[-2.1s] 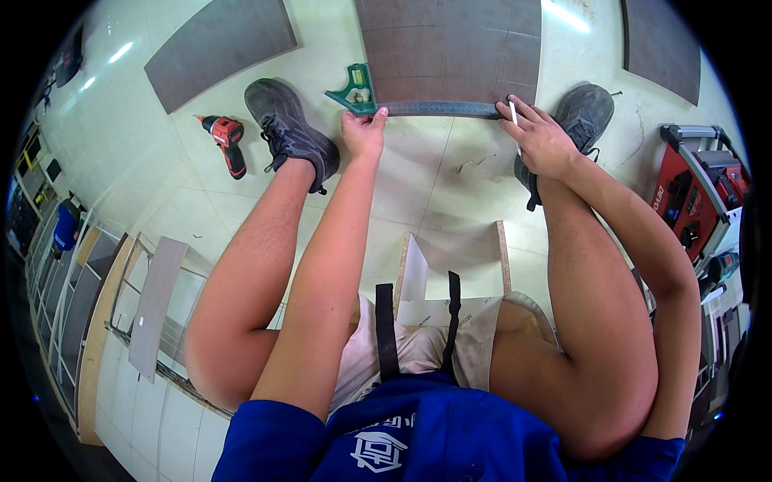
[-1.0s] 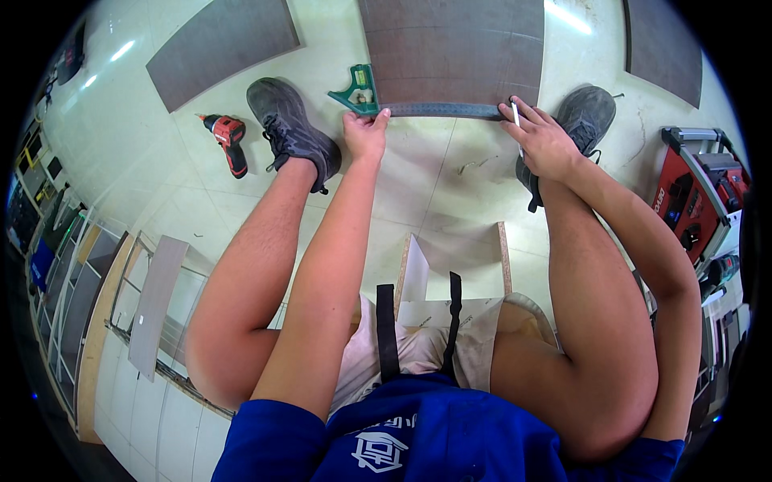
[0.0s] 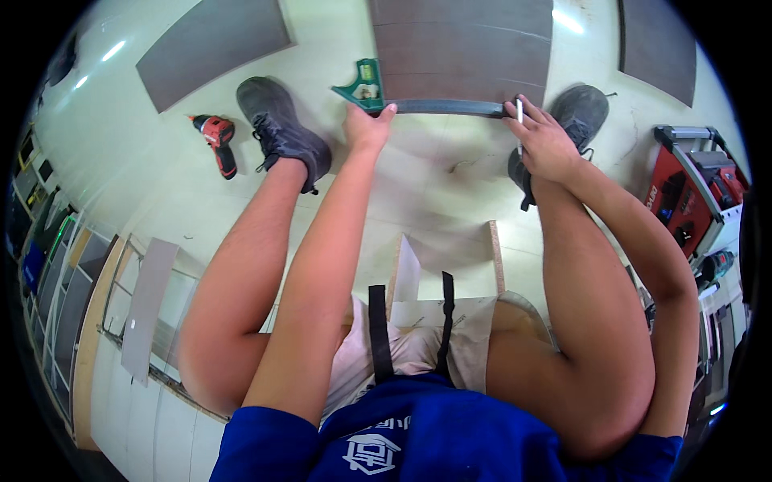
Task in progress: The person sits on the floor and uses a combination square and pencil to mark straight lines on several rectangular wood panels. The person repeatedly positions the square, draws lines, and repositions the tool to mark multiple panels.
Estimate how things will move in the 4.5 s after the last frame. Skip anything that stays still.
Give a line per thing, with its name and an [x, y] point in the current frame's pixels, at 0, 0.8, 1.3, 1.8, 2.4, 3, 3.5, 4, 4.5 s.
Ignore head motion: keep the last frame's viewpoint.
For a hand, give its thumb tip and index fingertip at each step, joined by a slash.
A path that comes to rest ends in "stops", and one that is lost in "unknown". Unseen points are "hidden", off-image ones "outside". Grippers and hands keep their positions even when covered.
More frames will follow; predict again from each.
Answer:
white pencil: [520, 116] [527, 117] [442, 76] [415, 88] [422, 87] [513, 94] [436, 97] [456, 117] [455, 110]
left hand: [387, 107]/[365, 105] [397, 107]/[370, 105] [402, 106]/[373, 106] [403, 107]/[376, 105] [406, 106]/[374, 105] [403, 106]/[373, 107] [404, 107]/[375, 105] [408, 104]/[378, 107] [435, 107]/[423, 120]
right hand: [529, 147]/[510, 118] [530, 143]/[516, 114] [433, 82]/[429, 79] [414, 97]/[408, 90] [422, 95]/[420, 90] [508, 102]/[508, 97] [451, 118]/[434, 110] [476, 139]/[467, 131] [473, 135]/[466, 126]

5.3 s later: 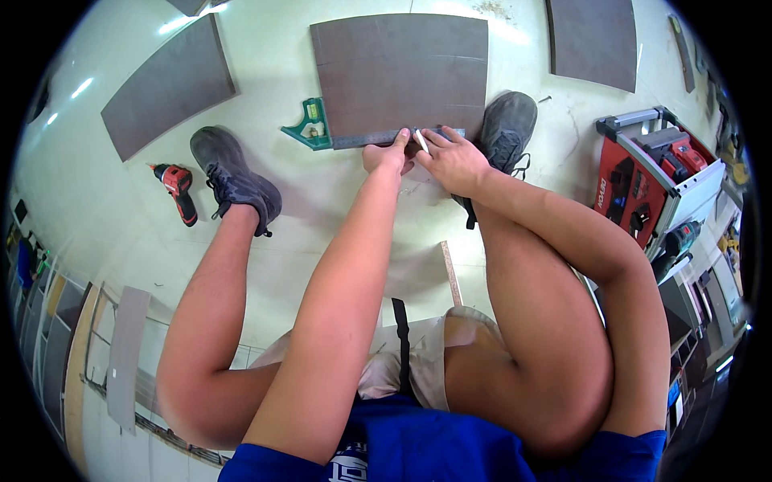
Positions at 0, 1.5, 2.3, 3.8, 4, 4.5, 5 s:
white pencil: [422, 142] [376, 113] [467, 110] [337, 112] [339, 113] [448, 106] [530, 123]
right hand: [433, 167]/[429, 155] [373, 124]/[373, 121] [464, 116]/[467, 120] [334, 123]/[340, 130] [332, 126]/[336, 130] [442, 117]/[442, 118] [515, 114]/[505, 98]

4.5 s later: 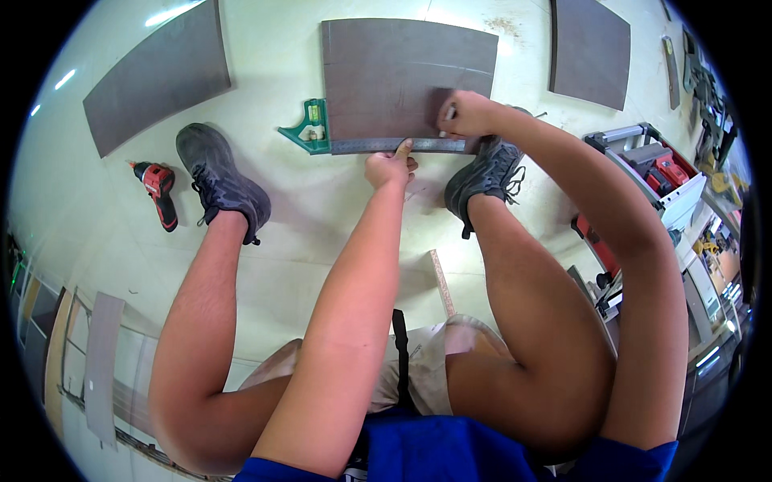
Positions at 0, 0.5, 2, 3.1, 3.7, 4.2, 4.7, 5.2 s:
green combination square with steel ruler: [356, 146] [351, 147] [365, 142] [498, 141] [442, 151] stops
white pencil: [451, 117] [534, 140] [452, 153] [532, 132] [512, 133] [523, 122] [515, 123] [516, 121]
left hand: [410, 142]/[404, 157] [405, 140]/[396, 158] [323, 120]/[312, 133] [430, 149]/[420, 146] [375, 156]/[372, 160] [388, 151]/[388, 157] [384, 146]/[385, 153] [384, 145]/[385, 153]
right hand: [445, 128]/[444, 129] [520, 130]/[512, 114] [461, 192]/[447, 156] [548, 131]/[530, 109] [486, 142]/[509, 128] [493, 144]/[505, 135] stops

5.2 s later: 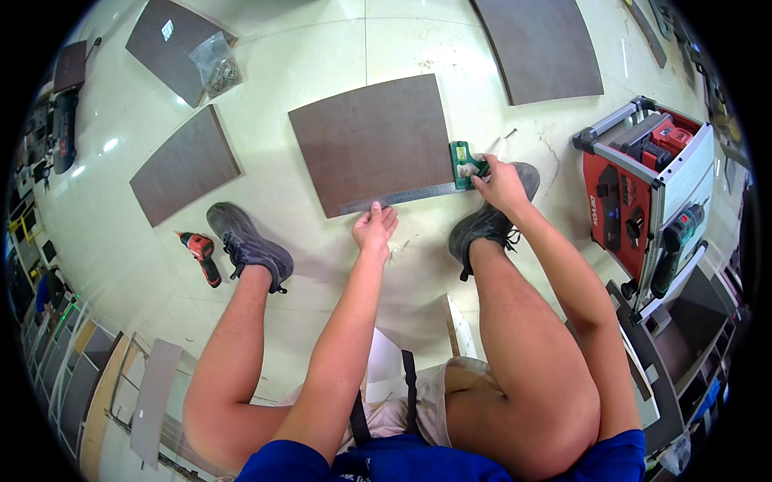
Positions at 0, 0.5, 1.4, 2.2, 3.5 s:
white pencil: [492, 147] [492, 148] [489, 148] [470, 160] [471, 156]
left hand: [376, 201]/[382, 208] [375, 199]/[382, 208] [375, 199]/[381, 207] [371, 200]/[320, 212] [367, 197]/[317, 195]
right hand: [475, 179]/[484, 158] [477, 177]/[485, 155] [479, 177]/[486, 157] [461, 192]/[455, 167] [460, 193]/[457, 165]

